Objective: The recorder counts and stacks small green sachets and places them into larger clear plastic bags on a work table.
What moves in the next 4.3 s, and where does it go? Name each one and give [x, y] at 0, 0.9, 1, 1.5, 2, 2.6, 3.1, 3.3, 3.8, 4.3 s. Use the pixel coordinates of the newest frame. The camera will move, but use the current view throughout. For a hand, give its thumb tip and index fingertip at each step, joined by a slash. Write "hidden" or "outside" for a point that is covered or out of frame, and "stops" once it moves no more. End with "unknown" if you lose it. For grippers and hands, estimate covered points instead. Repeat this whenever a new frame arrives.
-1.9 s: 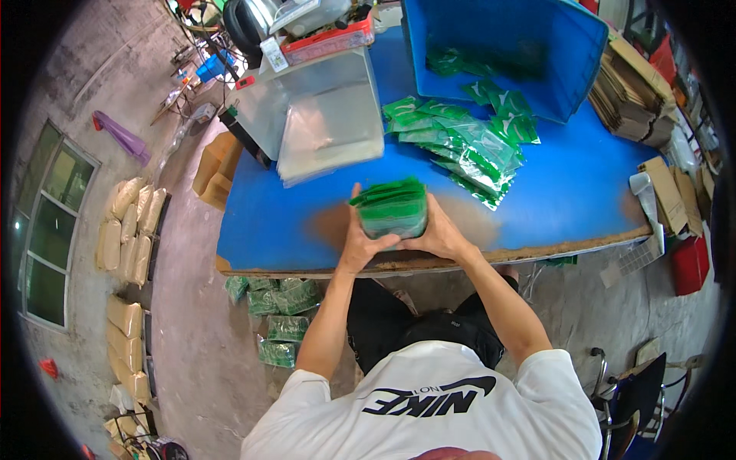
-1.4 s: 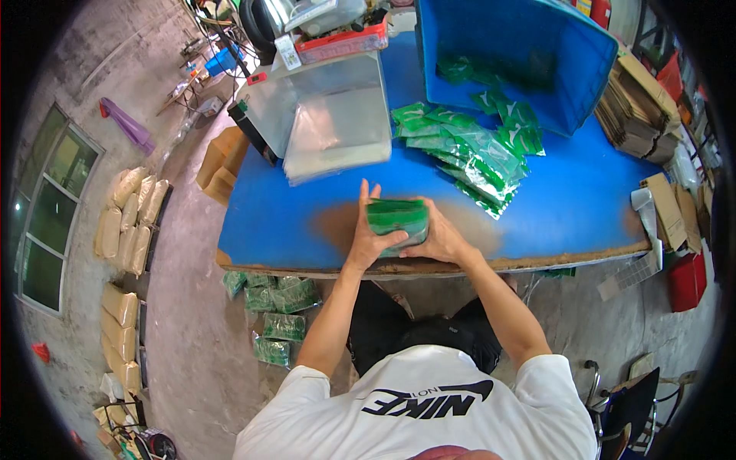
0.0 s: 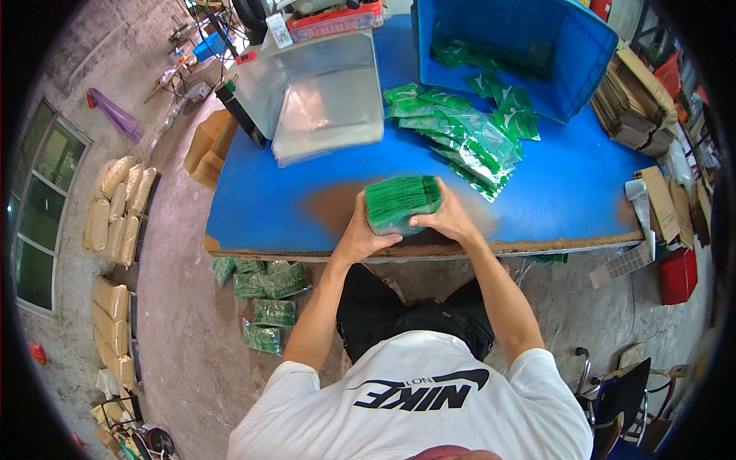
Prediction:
stack of green sachets: [401, 202] [403, 214] [406, 213] [444, 204] [436, 213] [434, 207] [427, 213] [414, 221] [432, 207] [414, 206]
large clear plastic bag: hidden hidden hidden hidden [327, 123] [323, 182] [327, 191] [365, 189] [431, 209] [412, 212]
left hand: [400, 236]/[381, 189] [359, 195]/[362, 172] [367, 193]/[365, 170] [360, 132]/[354, 135] [323, 121]/[318, 127] [343, 189]/[332, 190] [347, 181]/[342, 187] [374, 175]/[368, 182] [493, 265]/[485, 260] [443, 141]/[427, 138]
right hand: [407, 221]/[420, 182] [396, 218]/[405, 187] [396, 220]/[400, 187] [472, 192]/[448, 189] [467, 199]/[451, 198] [461, 191]/[442, 192] [441, 195]/[433, 190] [411, 204]/[412, 198] [425, 194]/[438, 188] [402, 197]/[402, 183]

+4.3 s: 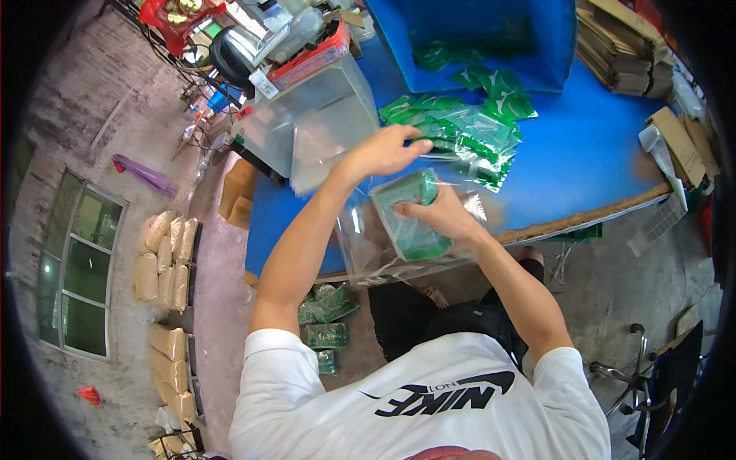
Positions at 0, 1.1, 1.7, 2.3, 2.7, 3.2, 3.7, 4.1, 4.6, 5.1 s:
stack of green sachets: [411, 215] [384, 226] [386, 233] [382, 229] [359, 214] [338, 223] [310, 214] stops
large clear plastic bag: [408, 221] [419, 218] [421, 226] [407, 243] [375, 238] [353, 243] [330, 234] stops
loose pile of green sachets: [462, 131] [462, 131] [462, 131] [462, 131] [462, 131] [455, 139] [459, 152] [473, 126] [477, 145] [474, 147]
left hand: [428, 148]/[418, 148] [354, 220]/[354, 210] [349, 238]/[375, 227] [348, 242]/[357, 238] [326, 212]/[315, 194] [363, 239]/[354, 217] [428, 189]/[409, 134] [450, 163]/[425, 131] [422, 117]/[404, 103] [414, 146]/[400, 133]
right hand: [401, 209]/[402, 196] [402, 206]/[402, 203] [419, 180]/[392, 214] [400, 210]/[383, 224] [428, 297]/[411, 292] [438, 137]/[453, 113] [465, 182]/[461, 150] [490, 160]/[488, 127] [470, 160]/[483, 125] [485, 152]/[491, 120]

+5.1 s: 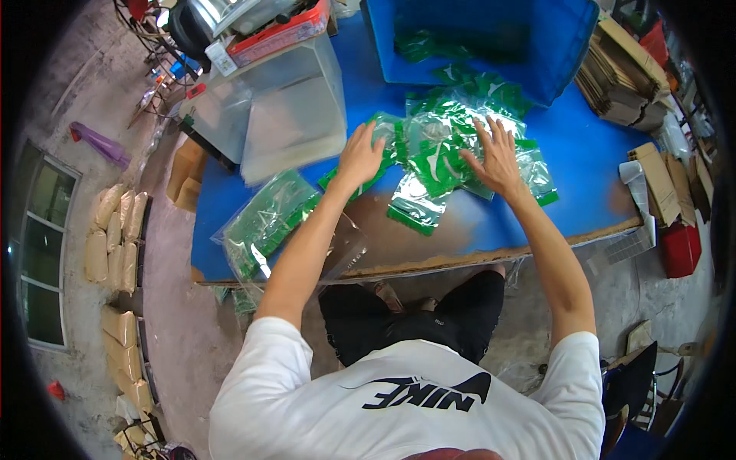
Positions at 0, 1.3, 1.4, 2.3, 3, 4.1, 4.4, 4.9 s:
fanned stack of green sachets: hidden [391, 271] [389, 272] [359, 268] [371, 267] [358, 265] [350, 270] [362, 274]
left hand: [378, 143]/[365, 126] [393, 295]/[394, 281] [394, 296]/[396, 282] [371, 289]/[373, 279] [373, 289]/[375, 281] [368, 292]/[369, 279] [359, 291]/[361, 278] [362, 297]/[369, 284]
right hand: [457, 159]/[468, 125] [424, 176]/[429, 175] [426, 185]/[427, 188] [406, 224]/[396, 207] [409, 260]/[405, 237] [389, 261]/[383, 241] [413, 253]/[418, 216] [414, 236]/[415, 215]

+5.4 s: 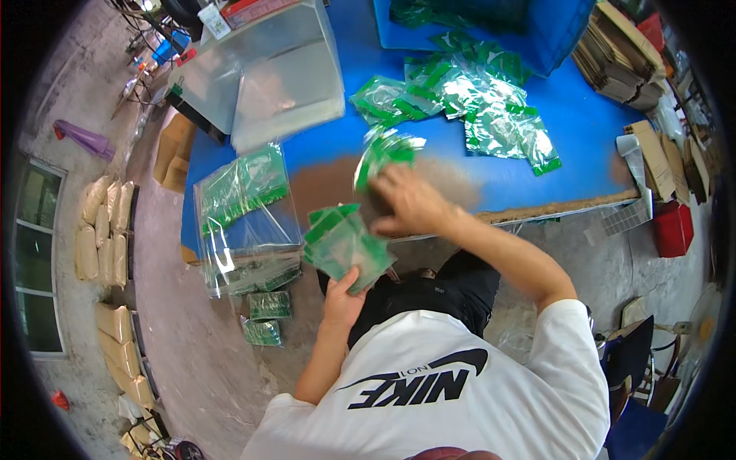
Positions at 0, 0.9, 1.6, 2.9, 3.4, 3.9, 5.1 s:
fanned stack of green sachets: [346, 247] [383, 236] [373, 246] [401, 231] [381, 245] [362, 246] [334, 243]
left hand: [354, 268]/[353, 251] [383, 265]/[387, 248] [371, 270]/[378, 251] [394, 266]/[398, 247] [374, 275]/[380, 254] [359, 275]/[366, 253] [329, 270]/[335, 247]
right hand: [379, 211]/[378, 175] [414, 229]/[406, 212] [424, 250]/[437, 195] [456, 183]/[453, 176] [432, 133]/[454, 112] [434, 205]/[432, 178] [450, 264]/[446, 265]

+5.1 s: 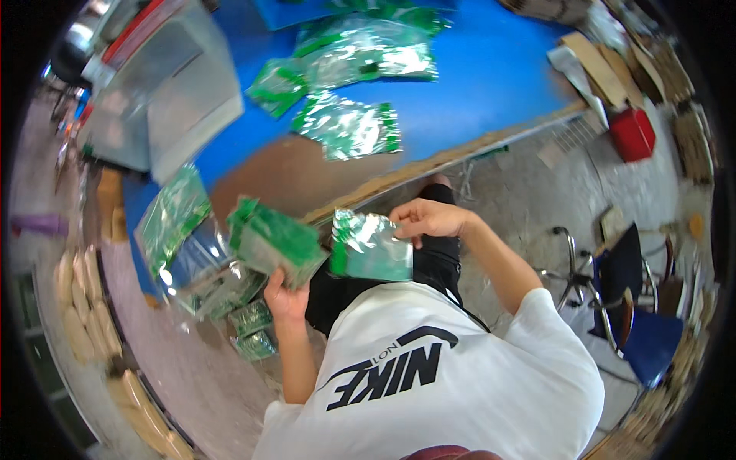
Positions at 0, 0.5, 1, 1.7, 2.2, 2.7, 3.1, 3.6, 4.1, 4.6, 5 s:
loose pile of green sachets: [357, 55] [357, 55] [357, 55] [361, 51] [356, 47] [333, 78] [322, 94] [335, 81] stops
fanned stack of green sachets: [276, 242] [286, 238] [282, 241] [302, 225] [303, 223] [299, 231] [290, 245] [292, 241] [282, 239] [275, 248] [283, 241]
left hand: [279, 271]/[279, 245] [291, 265]/[290, 240] [288, 267]/[290, 242] [307, 257]/[306, 235] [308, 258]/[309, 235] [292, 258]/[304, 237] [285, 275]/[297, 252] [292, 268]/[296, 246] [290, 271]/[288, 249] [280, 284]/[280, 258] [292, 275]/[289, 249]
right hand: [397, 228]/[394, 230] [409, 222]/[401, 219] [315, 206]/[313, 174] [318, 103]/[325, 72] [336, 63]/[340, 47] [318, 105]/[332, 62] [295, 112]/[302, 71] [311, 110]/[322, 80] [303, 146]/[304, 125] [315, 203]/[312, 202] [313, 161]/[312, 137]

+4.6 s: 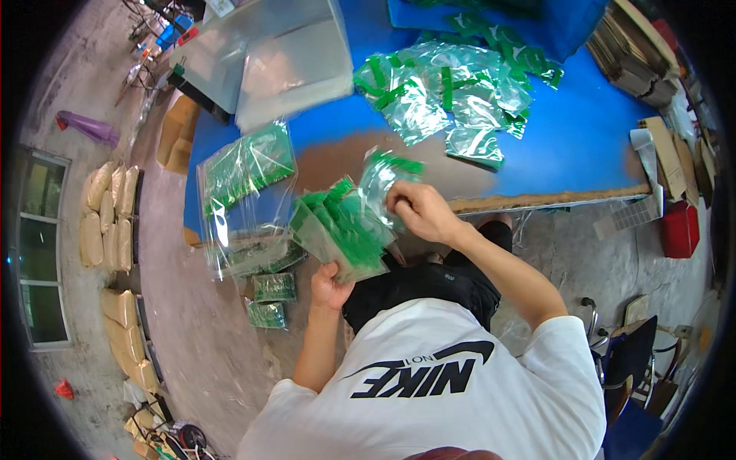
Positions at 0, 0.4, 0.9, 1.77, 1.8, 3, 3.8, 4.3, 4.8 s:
loose pile of green sachets: [449, 92] [450, 97] [450, 84] [450, 84] [450, 84] [443, 92] [430, 96] stops
fanned stack of green sachets: [339, 232] [351, 228] [362, 230] [367, 229] [369, 225] [352, 229] [354, 229] [346, 230] [338, 234]
single green-topped sachet: [475, 147] [475, 147] [472, 164] [414, 173] [400, 182] hidden hidden hidden hidden
left hand: [333, 267]/[340, 242] [349, 262]/[352, 237] [361, 261]/[364, 236] [366, 257]/[367, 231] [367, 257]/[368, 232] [349, 269]/[354, 242] [348, 264]/[349, 238] [345, 265]/[347, 239] [331, 270]/[339, 244]
right hand: [398, 203]/[394, 201] [405, 164]/[410, 141] [450, 158]/[463, 132] [433, 197]/[440, 171] [428, 201]/[432, 178] [404, 116]/[416, 88] [396, 152]/[393, 125] [390, 151]/[399, 117] [374, 159]/[372, 130]

